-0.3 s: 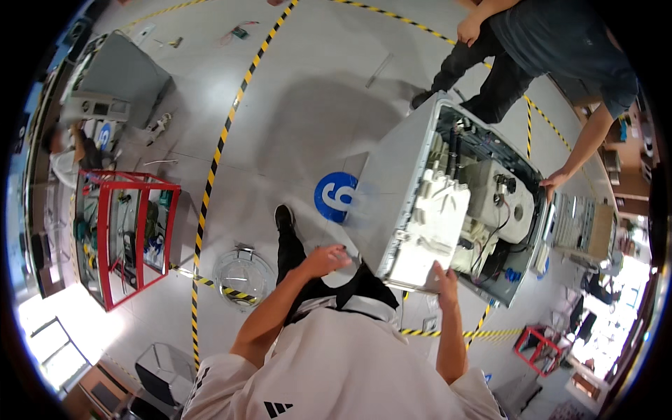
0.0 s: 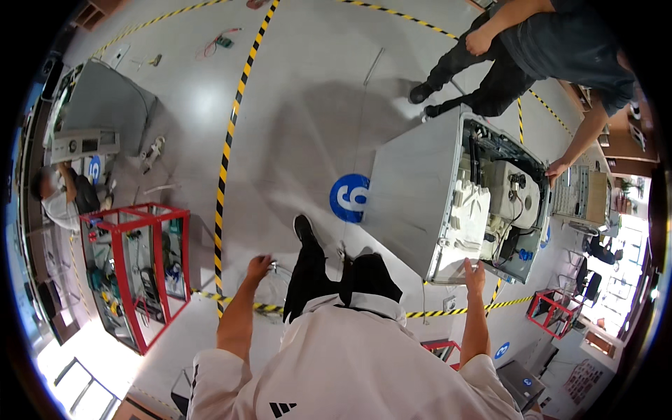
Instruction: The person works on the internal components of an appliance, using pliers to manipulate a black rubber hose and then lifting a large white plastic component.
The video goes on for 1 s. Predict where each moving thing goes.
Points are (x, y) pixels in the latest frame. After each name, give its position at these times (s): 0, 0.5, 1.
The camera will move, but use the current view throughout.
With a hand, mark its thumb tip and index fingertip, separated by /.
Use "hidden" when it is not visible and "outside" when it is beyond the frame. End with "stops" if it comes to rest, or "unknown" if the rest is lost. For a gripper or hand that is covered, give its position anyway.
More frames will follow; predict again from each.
left hand: (269, 255)/(270, 260) (256, 220)/(256, 225) (242, 131)/(239, 139)
right hand: (465, 261)/(475, 261) (478, 234)/(488, 231) (465, 131)/(464, 142)

